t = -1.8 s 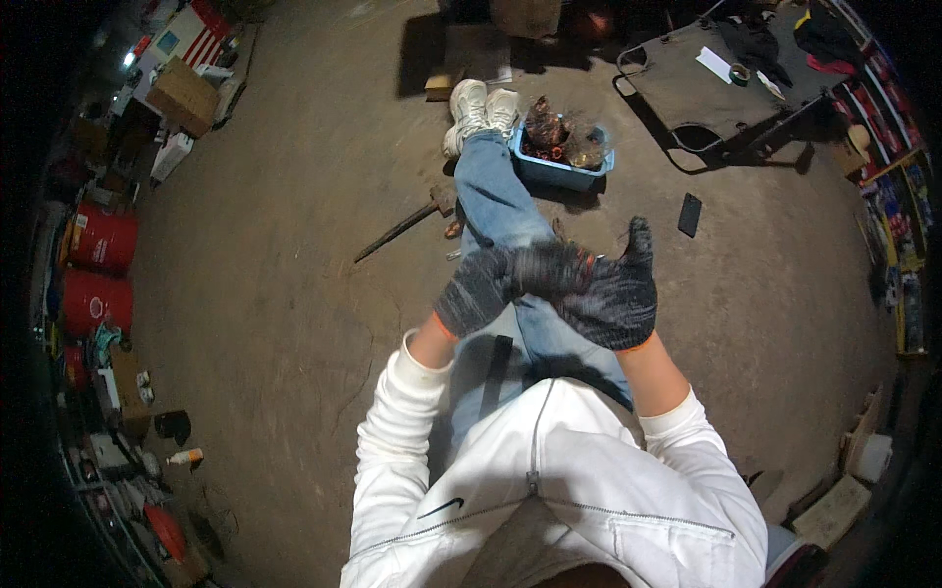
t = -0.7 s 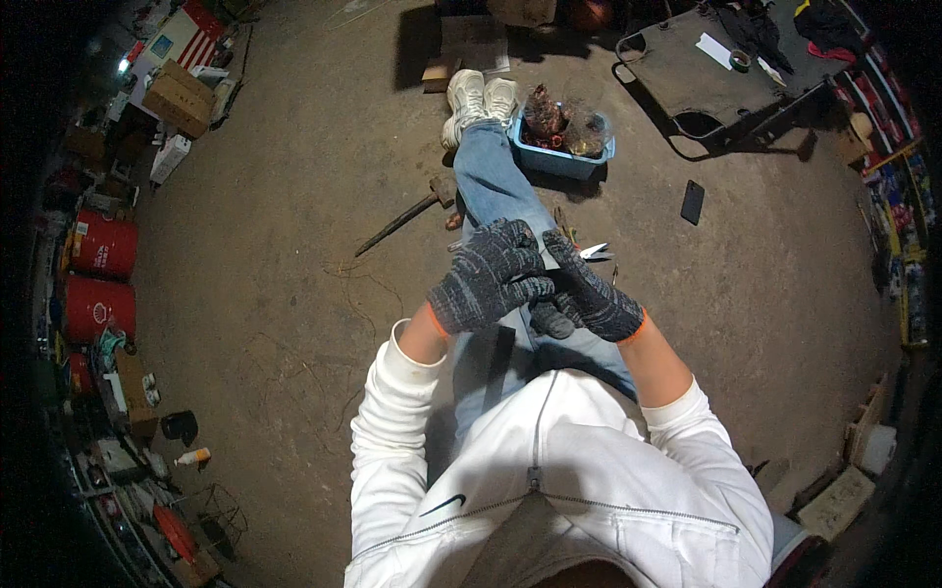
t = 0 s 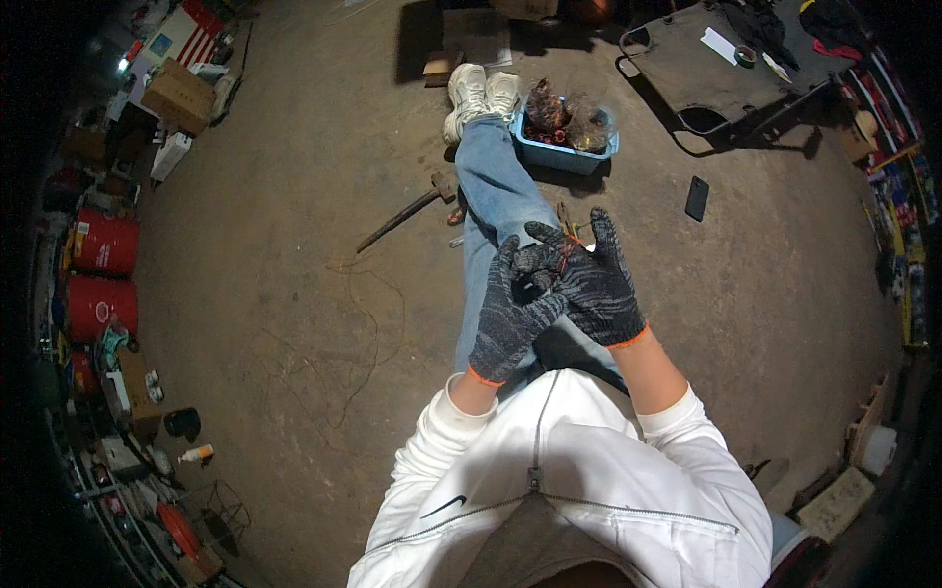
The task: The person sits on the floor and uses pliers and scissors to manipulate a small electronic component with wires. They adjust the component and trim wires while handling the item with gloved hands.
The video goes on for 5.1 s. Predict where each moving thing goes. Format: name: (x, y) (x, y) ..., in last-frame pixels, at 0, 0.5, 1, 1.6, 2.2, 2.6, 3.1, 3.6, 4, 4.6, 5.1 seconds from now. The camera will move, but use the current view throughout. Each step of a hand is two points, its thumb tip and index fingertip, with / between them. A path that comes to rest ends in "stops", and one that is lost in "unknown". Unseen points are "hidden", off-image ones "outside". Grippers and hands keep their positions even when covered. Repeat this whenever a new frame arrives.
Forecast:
small motor armature with worm shaft: hidden (618, 279) (618, 279) (618, 279) (618, 279) (618, 279) (618, 279) (618, 279) (621, 272) (585, 258) (548, 277)
small coil of thin copper wire: (567, 251) (569, 256) (565, 261) (572, 250) (564, 257) (532, 277) hidden hidden hidden (616, 266) (627, 280)
left hand: (558, 295)/(528, 242) (553, 285)/(549, 266) (552, 278)/(552, 257) (531, 286)/(518, 263) (536, 286)/(538, 265) (524, 289)/(519, 258) (519, 276)/(517, 259) (415, 289)/(417, 283) (444, 272)/(448, 267) (576, 286)/(578, 252) (546, 304)/(547, 264)
right hand: (549, 265)/(526, 241) (561, 282)/(542, 237) (570, 264)/(531, 244) (559, 259)/(543, 236) (572, 244)/(536, 230) (519, 312)/(501, 274) (566, 286)/(556, 266) (601, 323)/(601, 326) (617, 288)/(620, 272) (599, 301)/(601, 298) (589, 318)/(595, 318)

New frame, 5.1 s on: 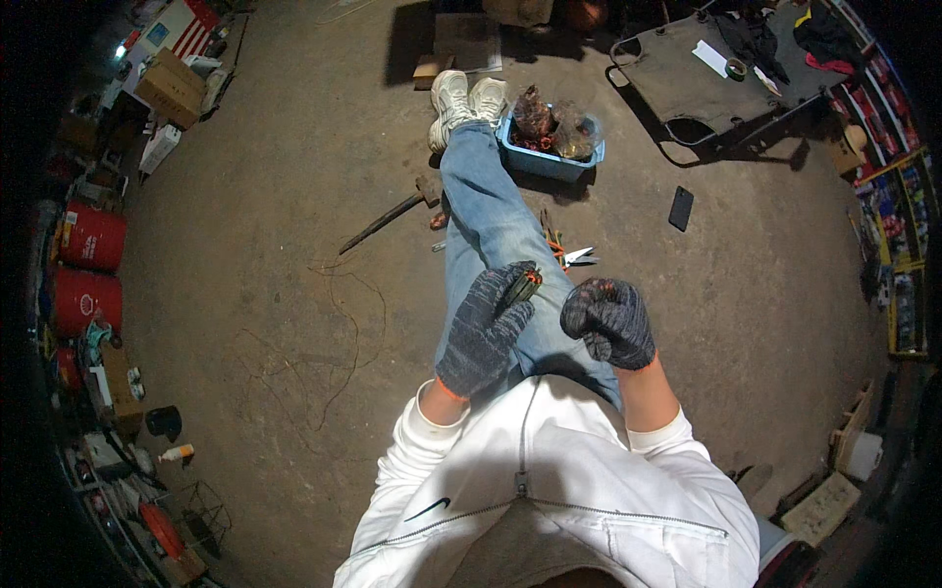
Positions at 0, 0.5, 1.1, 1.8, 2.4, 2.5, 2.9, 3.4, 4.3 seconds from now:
small motor armature with worm shaft: (525, 284) (532, 280) (568, 287) (510, 298) (523, 325) (524, 331) (508, 343) (503, 344) (508, 335)
small coil of thin copper wire: (606, 288) (565, 323) (625, 255) (676, 266) (594, 299) (597, 303) (580, 313) (565, 319) hidden
left hand: (525, 311)/(527, 272) (529, 308)/(531, 276) (549, 319)/(554, 289) (493, 320)/(489, 291) (489, 335)/(439, 280) (487, 344)/(446, 289) (467, 348)/(459, 330) (467, 345)/(456, 324) (497, 349)/(456, 283)
right hand: (568, 325)/(574, 326) (539, 350)/(549, 343) (614, 272)/(621, 292) (623, 289)/(620, 276) (535, 347)/(543, 307) (543, 345)/(543, 308) (537, 356)/(524, 324) (530, 363)/(521, 339) (522, 376)/(509, 343)

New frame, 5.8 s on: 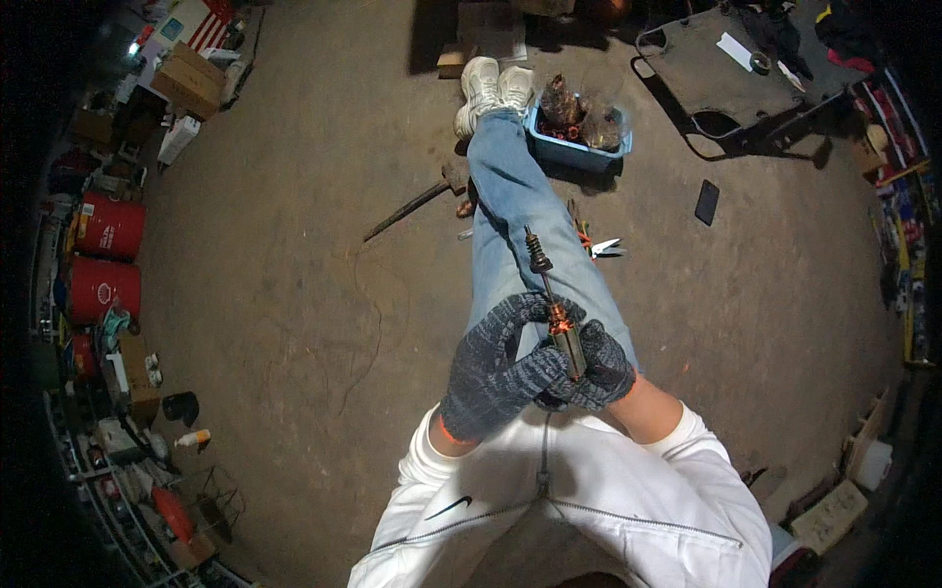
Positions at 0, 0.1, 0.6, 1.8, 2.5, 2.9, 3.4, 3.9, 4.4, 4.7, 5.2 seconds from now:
small motor armature with worm shaft: (559, 323) (549, 321) (529, 312) (535, 325) (532, 309) (441, 257) (443, 242) (441, 235) (453, 233) (489, 229) (605, 274)
orange-handled scissors: (593, 250) (593, 250) (593, 250) (593, 250) (593, 250) (593, 250) (593, 250) (593, 250) (598, 250) (636, 232) (656, 245)
left hand: (563, 362)/(548, 312) (552, 352)/(541, 308) (554, 345)/(517, 308) (571, 365)/(543, 307) (552, 334)/(534, 294) (456, 265)/(444, 247) (449, 247)/(446, 238) (454, 244)/(451, 235) (472, 255)/(462, 234) (505, 250)/(507, 237) (598, 291)/(604, 270)
right hand: (556, 373)/(529, 353) (545, 357)/(529, 322) (540, 353)/(528, 334) (539, 391)/(517, 372) (535, 378)/(519, 349) (607, 259)/(598, 244) (591, 287)/(595, 285) (582, 280)/(583, 283) (591, 271)/(591, 278) (643, 257)/(640, 265) (652, 292)/(648, 282)

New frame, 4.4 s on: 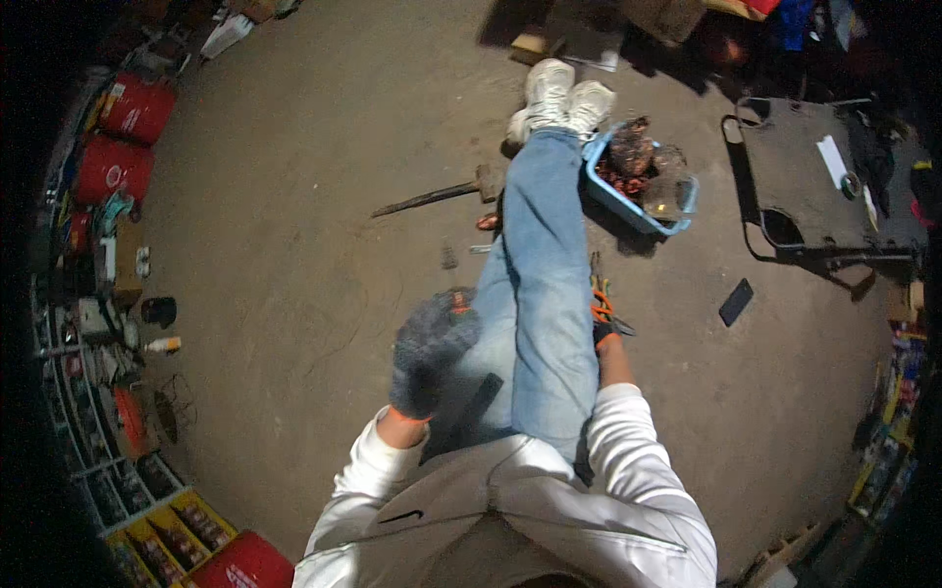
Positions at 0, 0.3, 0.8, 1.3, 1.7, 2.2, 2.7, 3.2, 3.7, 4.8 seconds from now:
small motor armature with worm shaft: (458, 300) (498, 310) (596, 414) (565, 443) (539, 460) (510, 468) (512, 469) (510, 475) (509, 474) (521, 453)
orange-handled scissors: (608, 316) (651, 340) (626, 538) outside outside outside outside outside outside outside
left hand: (471, 332)/(468, 304) (507, 342)/(514, 325) (581, 428)/(597, 407) (558, 473)/(572, 447) (535, 487)/(549, 445) (502, 498)/(512, 453) (505, 503)/(519, 457) (518, 526)/(523, 473) (500, 506)/(520, 453) (537, 517)/(539, 475)
right hand: (594, 318)/(591, 325) (649, 341)/(642, 345) (634, 433)/(635, 419) (611, 462)/(581, 416) (654, 461)/(655, 421) (602, 497)/(584, 477) (602, 477)/(584, 456) (591, 477)/(582, 451) (580, 465)/(576, 439) (601, 456)/(580, 434)

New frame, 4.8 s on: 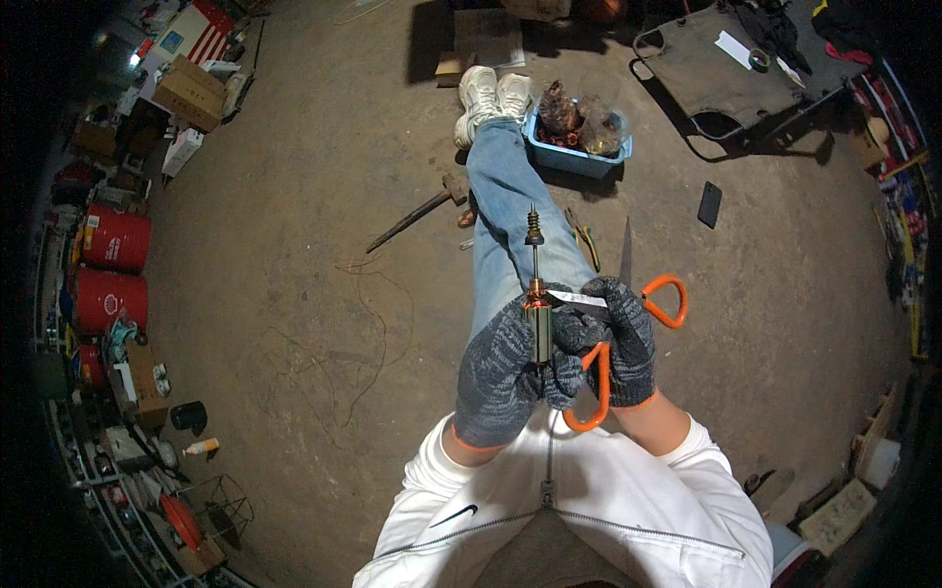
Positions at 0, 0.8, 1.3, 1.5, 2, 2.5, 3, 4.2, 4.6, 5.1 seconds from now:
small motor armature with worm shaft: (537, 304) (529, 308) (528, 308) (526, 313) (529, 326) (513, 312) (507, 299) (506, 305) stops
orange-handled scissors: (617, 310) (635, 317) (645, 326) (644, 328) (635, 297) (649, 305) (606, 380) (588, 381) (601, 336) (640, 372)
small coil of thin copper wire: hidden hidden hidden hidden hidden hidden (617, 342) (594, 342) (602, 299) (661, 339)
left hand: (582, 367)/(564, 325) (511, 320)/(547, 313) (540, 363)/(541, 328) (535, 364)/(541, 327) (538, 375)/(544, 338) (499, 330)/(531, 306) (524, 332)/(517, 306) (528, 331)/(514, 309) (553, 333)/(532, 310) (488, 329)/(521, 294)
right hand: (616, 303)/(590, 295) (593, 330)/(588, 296) (596, 315)/(594, 312) (593, 320)/(592, 316) (595, 298)/(592, 291) (621, 291)/(600, 291) (563, 350)/(563, 331) (558, 380)/(554, 345) (567, 332)/(568, 309) (591, 354)/(598, 352)

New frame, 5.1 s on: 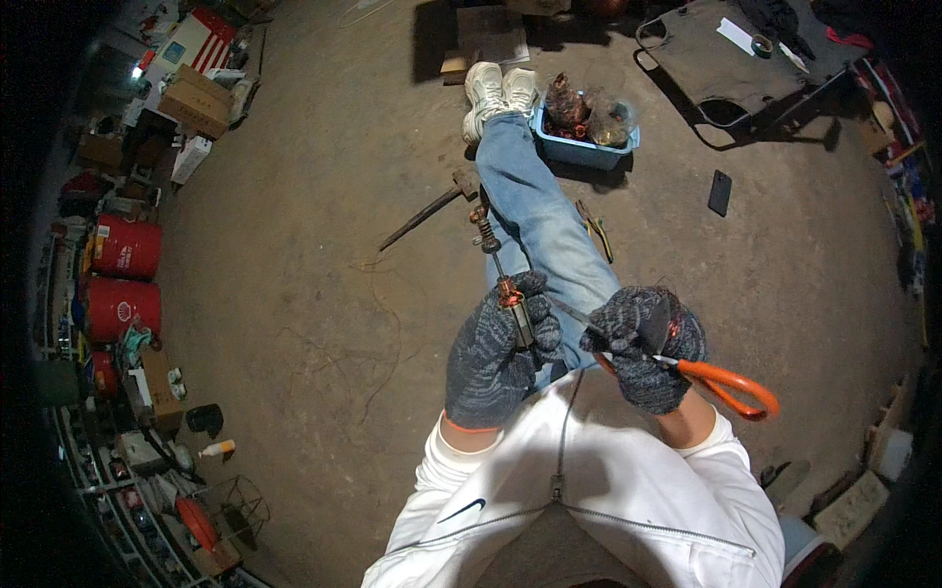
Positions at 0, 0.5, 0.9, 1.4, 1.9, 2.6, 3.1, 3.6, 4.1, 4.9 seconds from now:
small motor armature with worm shaft: (511, 297) (514, 297) (503, 307) (505, 306) (507, 302) (517, 290) (512, 297) (517, 299) (520, 305) (529, 299)
orange-handled scissors: (652, 357) (624, 366) (625, 369) (618, 361) (617, 339) (628, 316) (638, 325) (640, 323) (634, 324) (595, 316)
small coil of thin copper wire: (673, 323) (635, 329) (632, 333) (624, 326) (626, 312) hidden hidden hidden hidden hidden
left hand: (499, 316)/(532, 282) (499, 308)/(535, 282) (485, 308)/(530, 298) (491, 307)/(527, 294) (496, 307)/(530, 300) (513, 312)/(539, 292) (522, 320)/(512, 287) (530, 325)/(496, 278) (532, 326)/(503, 284) (542, 330)/(516, 280)
right hand: (602, 340)/(610, 338) (586, 348)/(579, 344) (582, 352)/(575, 343) (576, 357)/(567, 343) (566, 355)/(549, 327) (585, 320)/(576, 289) (598, 310)/(595, 307) (602, 303)/(595, 305) (597, 305)/(591, 311) (592, 299)/(567, 292)

